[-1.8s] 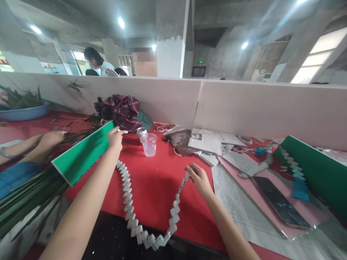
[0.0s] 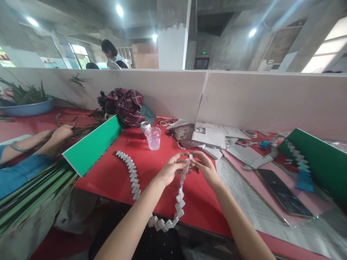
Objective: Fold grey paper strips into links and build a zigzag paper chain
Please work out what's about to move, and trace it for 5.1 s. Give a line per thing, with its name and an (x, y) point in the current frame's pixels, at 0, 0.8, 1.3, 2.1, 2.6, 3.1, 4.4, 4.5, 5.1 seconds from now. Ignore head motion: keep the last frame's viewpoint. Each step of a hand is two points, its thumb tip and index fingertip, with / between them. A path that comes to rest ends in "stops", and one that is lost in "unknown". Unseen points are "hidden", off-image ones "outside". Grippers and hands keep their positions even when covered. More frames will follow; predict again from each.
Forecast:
small folded grey paper link: (182, 162) (184, 159) (188, 159) (191, 161) (190, 160) (193, 157) (191, 159) stops
left hand: (188, 163)/(190, 155) (187, 162)/(186, 150) (181, 160)/(176, 143) (182, 160)/(178, 151) (185, 159)/(181, 158) (189, 162)/(187, 152) (189, 162)/(190, 158) (189, 162)/(189, 158) (190, 162)/(188, 154)
right hand: (193, 161)/(191, 155) (190, 163)/(187, 160) (190, 160)/(190, 163) (193, 160)/(193, 163) (192, 159)/(191, 162) (195, 157)/(195, 154) (192, 160)/(194, 160) (190, 161)/(191, 161) (192, 162)/(191, 161)

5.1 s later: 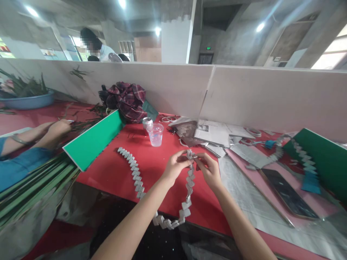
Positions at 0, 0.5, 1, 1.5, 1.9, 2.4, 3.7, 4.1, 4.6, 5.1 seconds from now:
left hand: (194, 160)/(192, 151) (194, 160)/(192, 152) (194, 160)/(191, 152) (194, 160)/(193, 154) (195, 162)/(194, 154) (192, 165)/(194, 155) (195, 165)/(196, 162) (194, 166)/(195, 164) (194, 165)/(197, 162) (193, 164)/(196, 157)

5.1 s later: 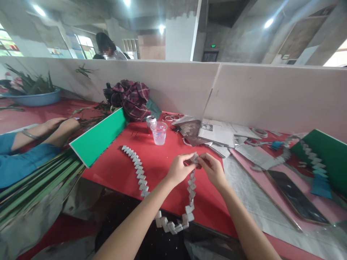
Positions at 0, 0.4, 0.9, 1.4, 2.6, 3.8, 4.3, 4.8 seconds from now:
left hand: (197, 163)/(200, 157) (196, 163)/(198, 152) (197, 160)/(196, 150) (196, 160)/(197, 156) (194, 157)/(197, 160) (194, 159)/(196, 162) stops
right hand: (198, 159)/(198, 163) (198, 159)/(198, 163) (200, 158)/(198, 156) (201, 159)/(200, 158) (199, 159)/(197, 152) (201, 160)/(196, 156) stops

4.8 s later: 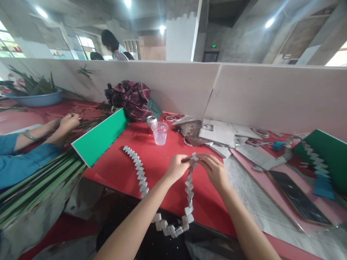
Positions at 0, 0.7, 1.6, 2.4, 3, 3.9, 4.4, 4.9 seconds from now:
grey zigzag paper chain: (158, 221) (156, 223) (158, 227) (157, 224) (156, 224) (156, 226) (154, 227) (150, 231)
left hand: (196, 160)/(198, 164) (195, 156)/(195, 162) (194, 155)/(195, 161) (195, 162)/(196, 159) (194, 162)/(196, 157) (195, 164)/(193, 150) (200, 168)/(198, 151) (197, 173)/(199, 156)
right hand: (202, 161)/(196, 157) (198, 164)/(193, 161) (199, 163)/(192, 157) (198, 162)/(192, 158) (198, 162)/(193, 158) (199, 159)/(195, 160) (204, 158)/(200, 163) (201, 163)/(197, 166)

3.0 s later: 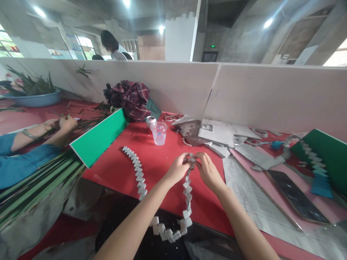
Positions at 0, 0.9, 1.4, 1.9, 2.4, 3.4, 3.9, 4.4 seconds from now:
grey zigzag paper chain: (156, 225) (155, 226) (154, 227) (149, 232) (152, 228) (151, 227) (156, 214) (162, 185)
left hand: (194, 162)/(195, 157) (194, 164)/(193, 150) (199, 167)/(197, 151) (197, 173)/(199, 156) (196, 166)/(196, 150) (190, 154)/(191, 141) (195, 159)/(199, 157) (199, 190)/(199, 187)
right hand: (197, 162)/(192, 158) (198, 159)/(194, 160) (203, 158)/(199, 163) (200, 163)/(196, 166) (202, 159)/(194, 156) (198, 163)/(190, 165) (198, 162)/(195, 158) (223, 149)/(222, 149)

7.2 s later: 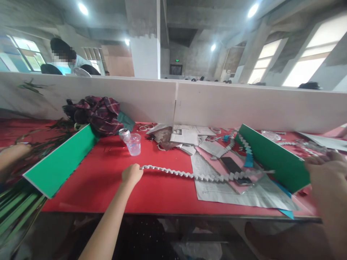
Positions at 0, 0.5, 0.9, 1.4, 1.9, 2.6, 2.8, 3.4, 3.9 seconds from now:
grey zigzag paper chain: (198, 177) (163, 172) (145, 175) (146, 175) (145, 179) (137, 178) stops
left hand: (140, 168)/(140, 172) (107, 167)/(106, 169) (95, 171)/(96, 164) (123, 172)/(119, 165) (120, 173)/(113, 165) (166, 183)/(169, 172) (166, 183)/(169, 172) (164, 184)/(167, 174) (164, 184)/(167, 174)

